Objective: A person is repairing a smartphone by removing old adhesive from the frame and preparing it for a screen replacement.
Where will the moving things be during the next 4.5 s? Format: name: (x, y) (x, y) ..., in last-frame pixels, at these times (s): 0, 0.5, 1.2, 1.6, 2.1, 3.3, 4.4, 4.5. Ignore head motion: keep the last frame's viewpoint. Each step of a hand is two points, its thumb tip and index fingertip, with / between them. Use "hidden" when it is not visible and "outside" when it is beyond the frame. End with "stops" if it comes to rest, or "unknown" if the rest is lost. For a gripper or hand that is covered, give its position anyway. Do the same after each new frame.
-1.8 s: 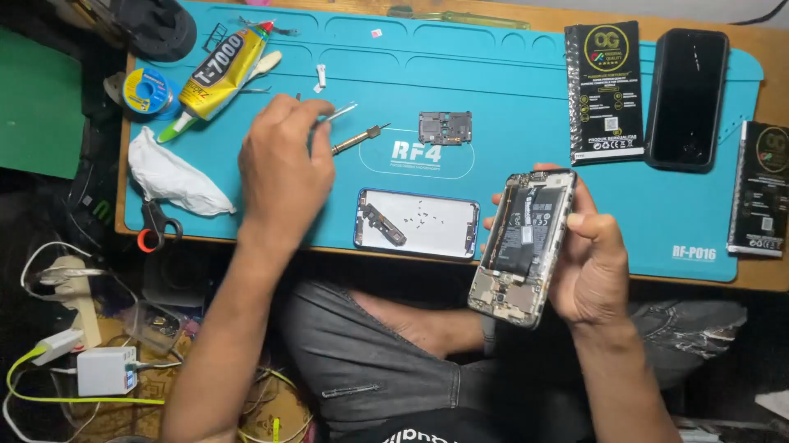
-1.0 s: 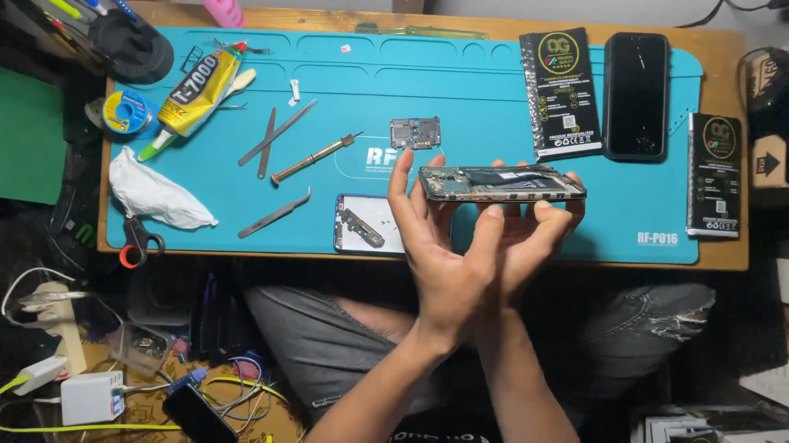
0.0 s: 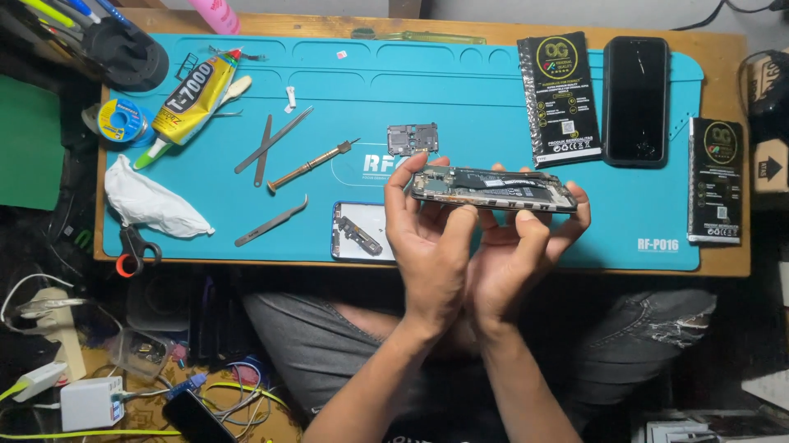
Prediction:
phone mid-frame with battery: (493, 191) (467, 201) (466, 201) (463, 200) (465, 200) (478, 197) (486, 185) (496, 183)
phone display panel: hidden hidden hidden hidden (443, 163) (460, 179) (449, 190) (446, 190)
left hand: (468, 218)/(426, 156) (454, 209)/(440, 140) (460, 202)/(454, 132) (448, 197)/(449, 134) (440, 182)/(441, 135) (461, 200)/(464, 156) (447, 196)/(441, 150) (446, 199)/(435, 147)
right hand: (520, 224)/(573, 183) (480, 238)/(462, 142) (486, 242)/(466, 155) (474, 246)/(465, 149) (468, 240)/(469, 169) (483, 220)/(473, 161) (485, 213)/(475, 149) (491, 212)/(483, 150)

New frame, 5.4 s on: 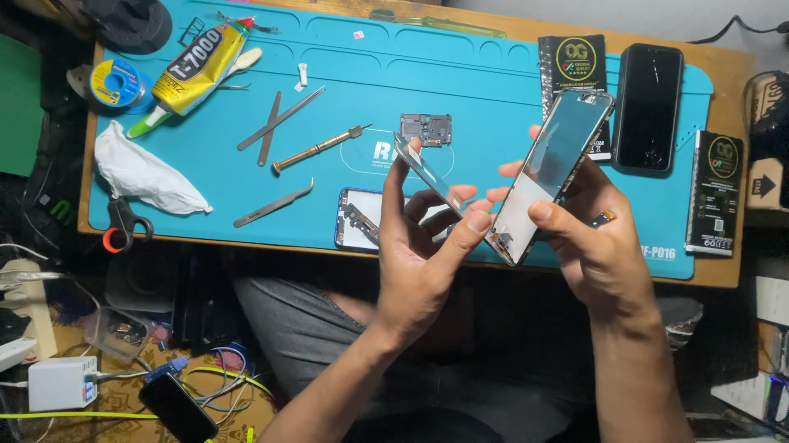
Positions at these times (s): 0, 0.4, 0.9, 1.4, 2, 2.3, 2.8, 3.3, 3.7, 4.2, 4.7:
phone mid-frame with battery: (551, 177) (558, 175) (566, 168) (626, 195) (618, 199) (604, 193) (605, 177) (549, 174) (533, 188) (518, 178) (528, 170)
phone display panel: (441, 193) (434, 194) (419, 207) (427, 255) (422, 245) (413, 237) (365, 206) (405, 230) (410, 238) (296, 216) (177, 193)
left hand: (481, 226)/(418, 144) (476, 227)/(410, 148) (462, 230)/(395, 166) (475, 290)/(413, 206) (463, 278)/(419, 198) (439, 257)/(416, 184) (362, 226)/(374, 167) (415, 260)/(417, 203) (407, 252)/(417, 204) (290, 224)/(286, 178) (167, 201)/(142, 157)
right hand: (536, 214)/(537, 136) (544, 203)/(540, 137) (552, 193)/(551, 130) (605, 253)/(610, 138) (602, 248)/(600, 141) (600, 232)/(581, 139) (573, 214)/(597, 133) (522, 211)/(545, 140) (520, 219)/(526, 155) (516, 197)/(510, 154) (532, 184)/(520, 142)

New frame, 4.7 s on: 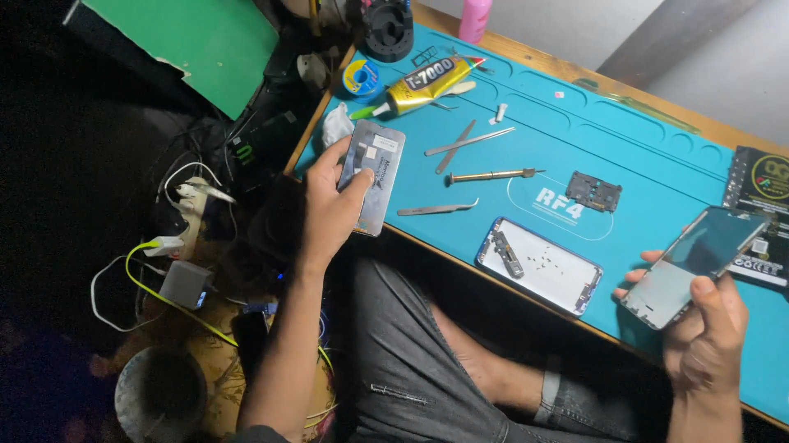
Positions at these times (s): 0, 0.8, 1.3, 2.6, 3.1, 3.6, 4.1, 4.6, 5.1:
phone mid-frame with battery: (693, 266) (681, 261) (682, 259) (717, 280) (715, 287) (762, 334) outside outside outside
phone display panel: (370, 176) (397, 175) (386, 169) (374, 173) stops
blue phone back cover holding screws: (539, 266) (539, 266) (539, 266) (566, 279) (571, 276) (717, 240) outside outside (777, 227)
left hand: (366, 179)/(362, 141) (392, 179)/(387, 141) (378, 173)/(380, 139) (506, 295)/(545, 239) (506, 293)/(550, 242) (627, 252)/(685, 207) (721, 182)/outside (741, 237)/outside (764, 245)/outside
right hand: (698, 281)/(689, 237) (684, 274)/(677, 233) (686, 272)/(678, 234) (739, 292)/(699, 240) (731, 298)/(700, 245) (760, 345)/(753, 295) outside outside outside

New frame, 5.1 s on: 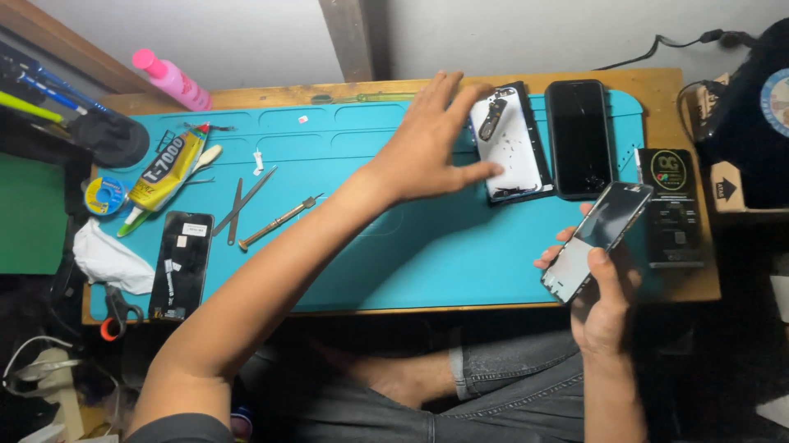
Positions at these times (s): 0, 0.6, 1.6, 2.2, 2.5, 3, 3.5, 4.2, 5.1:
phone mid-frame with battery: (597, 241) (563, 224) (564, 222) (514, 223) (441, 209) (439, 211) (437, 224) (446, 214) (487, 210)
small black motherboard cover: hidden (374, 198) (491, 128) (484, 135) stops
gold precision screwdriver: (280, 221) (280, 221) (280, 221) (278, 226) (282, 212) (258, 207) stops
curved metal tweezers: (228, 293) (228, 293) (228, 293) (228, 293) (228, 293) (263, 267) (336, 241) (395, 283) (395, 258)
left hand: (494, 169)/(486, 91) (358, 209)/(352, 199) (468, 132)/(460, 129) (269, 234)/(264, 224) (268, 231)/(260, 227) (266, 268)/(260, 266) (363, 233)/(356, 225) (432, 290)/(405, 260) (431, 258)/(427, 267)
right hand: (593, 255)/(587, 206) (563, 230)/(554, 189) (566, 231)/(555, 188) (512, 230)/(501, 191) (436, 216)/(428, 180) (440, 217)/(422, 189) (478, 210)/(401, 202) (459, 218)/(431, 179) (468, 240)/(495, 170)

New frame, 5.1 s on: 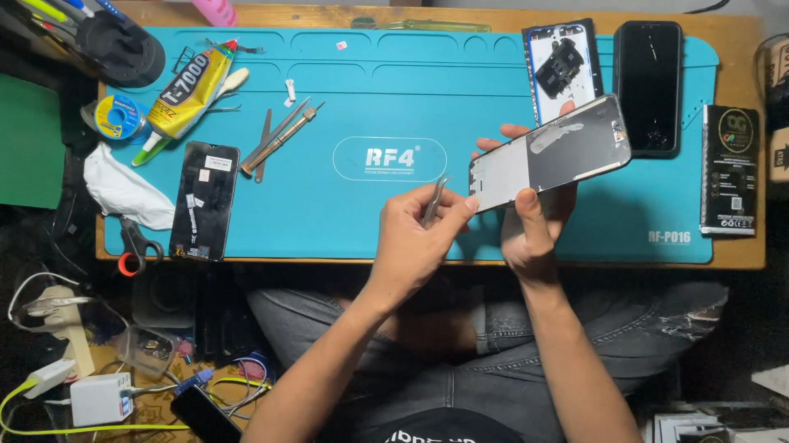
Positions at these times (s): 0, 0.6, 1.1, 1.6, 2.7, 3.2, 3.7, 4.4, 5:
phone mid-frame with battery: (550, 155) (513, 171) (530, 156) (543, 150) (400, 179) (377, 172) (357, 167) (413, 135) (511, 124)
curved metal tweezers: (434, 202) (434, 194) (430, 200) (420, 199) (150, 333) outside (217, 427) (240, 394) (276, 344)
white bowl with blue floral rim: hidden hidden hidden hidden outside outside outside outside (363, 323)
left hand: (474, 204)/(468, 214) (443, 201)/(439, 218) (452, 203)/(446, 223) (450, 209)/(444, 220) (206, 292)/(219, 291) (130, 421)/(135, 419) outside/(213, 441) outside (300, 346)/(300, 325)
right hand: (526, 188)/(563, 110) (467, 213)/(543, 121) (504, 191)/(543, 112) (541, 171)/(544, 104) (410, 183)/(389, 140) unknown

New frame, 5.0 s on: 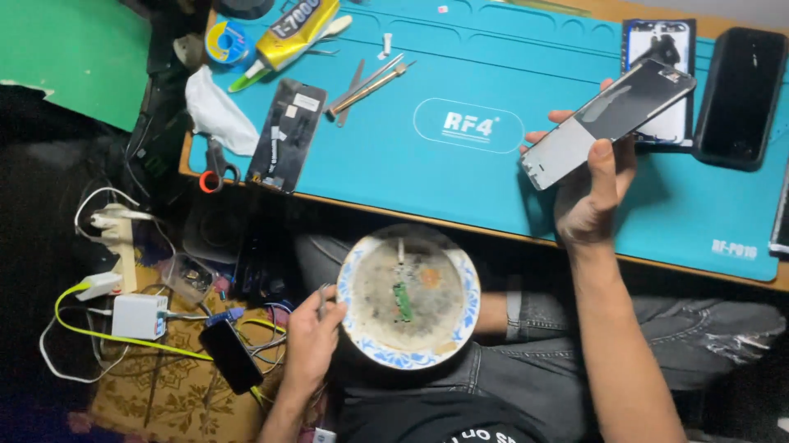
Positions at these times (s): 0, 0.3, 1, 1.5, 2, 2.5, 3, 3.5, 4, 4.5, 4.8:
phone mid-frame with battery: (607, 123) (612, 127) (610, 132) (610, 132) (610, 134) (614, 136) (614, 138) (600, 135) (595, 135) (560, 129) (561, 133)
curved metal tweezers: (323, 299) (386, 277) (405, 260) hidden hidden hidden hidden (454, 294) (498, 152) (507, 156) (493, 149)
white bowl with blue floral rim: (408, 297) (469, 296) (484, 284) (483, 273) (488, 261) (489, 259) (488, 261) hidden hidden hidden hidden
left hand: (341, 308)/(342, 290) (400, 288)/(406, 273) (413, 272)/(402, 284) (411, 265)/(403, 274) (441, 243)/(432, 250) (446, 241)/(437, 247) (440, 238)/(431, 246) (462, 295)/(466, 297) (522, 146)/(528, 140) (551, 162)/(549, 138) (522, 149)/(534, 137)
right hand: (595, 143)/(608, 81) (603, 146)/(612, 84) (601, 150)/(611, 88) (597, 152)/(610, 88) (599, 154)/(610, 91) (603, 155)/(613, 92) (605, 157)/(615, 95) (630, 144)/(572, 113) (653, 129)/(566, 118) (587, 143)/(577, 116) (583, 155)/(597, 118)

